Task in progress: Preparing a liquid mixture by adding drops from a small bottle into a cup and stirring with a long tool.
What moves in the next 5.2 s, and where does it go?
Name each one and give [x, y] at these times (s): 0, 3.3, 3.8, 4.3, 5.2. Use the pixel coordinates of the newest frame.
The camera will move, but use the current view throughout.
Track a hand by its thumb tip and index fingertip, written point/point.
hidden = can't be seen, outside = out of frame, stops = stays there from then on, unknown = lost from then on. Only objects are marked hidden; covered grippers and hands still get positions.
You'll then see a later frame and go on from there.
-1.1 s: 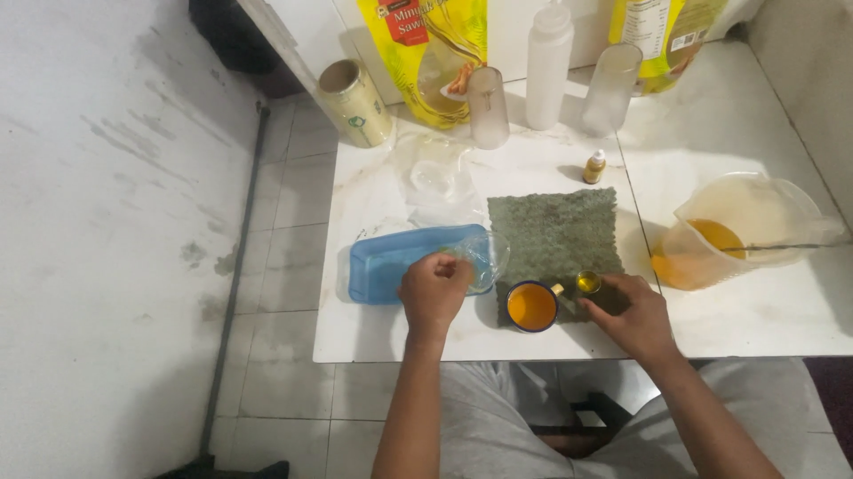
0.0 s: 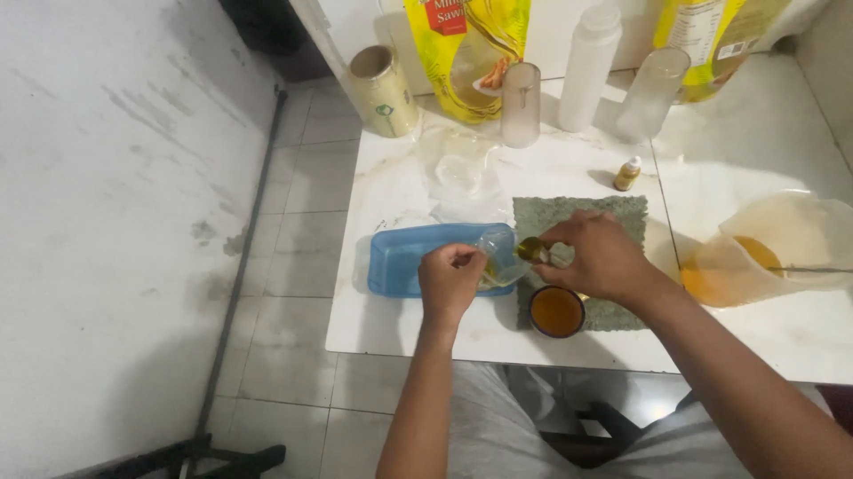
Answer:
small metal measuring cup: [532, 250] [603, 301] stops
long twisted bar spoon with fork end: [820, 270] [820, 270] [820, 270] [820, 270] outside
left hand: [482, 258]/[483, 255] [485, 403]/[416, 393] unknown
right hand: [537, 267]/[540, 248] [719, 403]/[792, 414] [744, 473]/[780, 455] outside outside

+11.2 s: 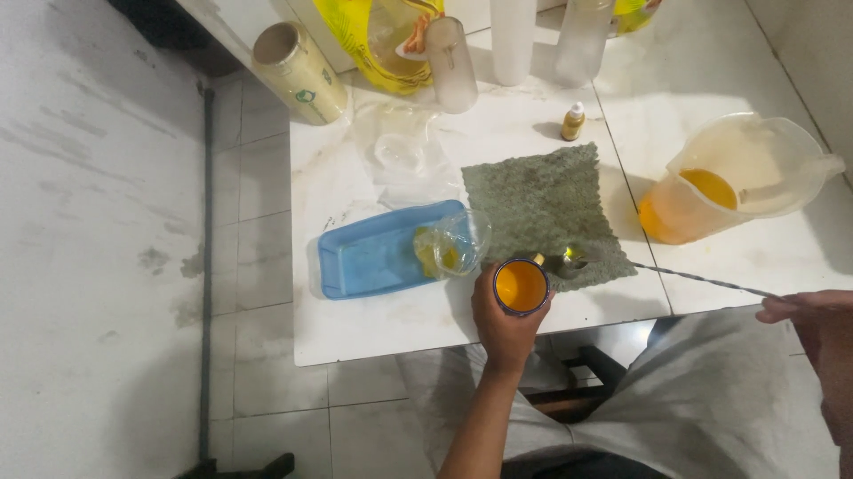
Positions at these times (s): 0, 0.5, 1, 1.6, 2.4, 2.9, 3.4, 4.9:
long twisted bar spoon with fork end: [726, 285] [709, 316] [666, 330] [651, 312] [687, 293] [730, 280] [717, 304] [653, 303]
right hand: [828, 317]/[801, 300] [805, 377]/[751, 340] [735, 338]/[682, 335] [711, 306]/[671, 311] [776, 292]/[735, 298] [839, 321]/[801, 291] [829, 330]/[775, 329] [719, 298]/[679, 302]

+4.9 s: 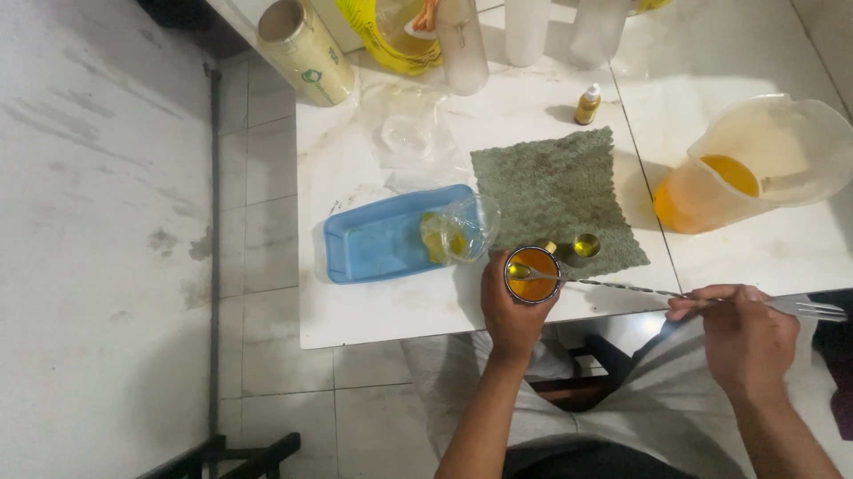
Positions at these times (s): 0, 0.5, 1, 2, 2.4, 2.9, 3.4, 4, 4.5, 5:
long twisted bar spoon with fork end: [669, 294] [713, 278] [736, 281] [675, 318] [660, 301] [686, 288] [743, 273] [731, 296] [669, 313] [663, 294]
right hand: [740, 291]/[696, 294] [825, 285]/[775, 291] outside/[811, 296] [732, 318]/[682, 316] [721, 293]/[677, 299] [776, 290]/[730, 290] outside/[819, 286] [842, 325]/[793, 325] [733, 316]/[681, 314] [719, 287]/[679, 294]

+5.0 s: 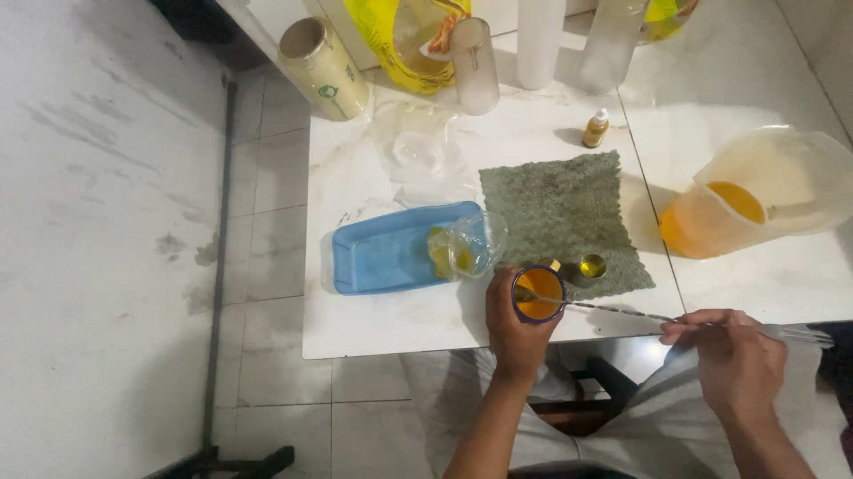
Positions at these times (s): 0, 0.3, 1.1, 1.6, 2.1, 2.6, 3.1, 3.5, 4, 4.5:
long twisted bar spoon with fork end: [669, 319] [673, 318] [729, 304] [746, 310] [708, 337] [674, 345] [673, 320] [715, 310] [745, 304] [739, 318]
right hand: [726, 314]/[685, 319] [734, 311]/[696, 317] [852, 322]/[798, 319] outside/[810, 337] [842, 396]/[783, 365] [729, 342]/[682, 343] [745, 322]/[705, 325] [829, 320]/[775, 324] outside/[817, 325] outside/[805, 343]

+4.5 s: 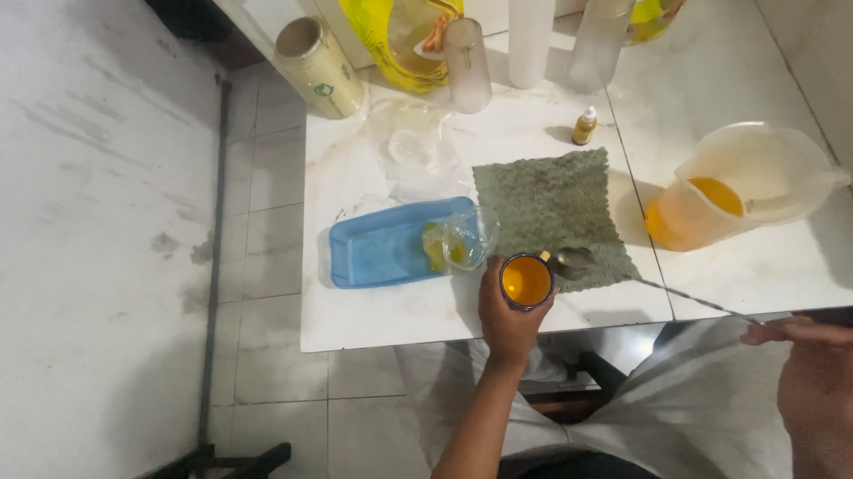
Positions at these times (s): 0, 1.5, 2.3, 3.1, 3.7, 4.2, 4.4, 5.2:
long twisted bar spoon with fork end: [720, 307] [674, 307] [659, 302] [703, 288] [730, 300] [682, 323] [672, 322] [680, 302]
right hand: [851, 347]/[781, 329] [783, 285]/[717, 329] [753, 276]/[718, 308] [848, 303]/[810, 299] [804, 320]/[797, 329] [805, 330]/[728, 348] [783, 302]/[717, 342] [811, 285]/[764, 314]

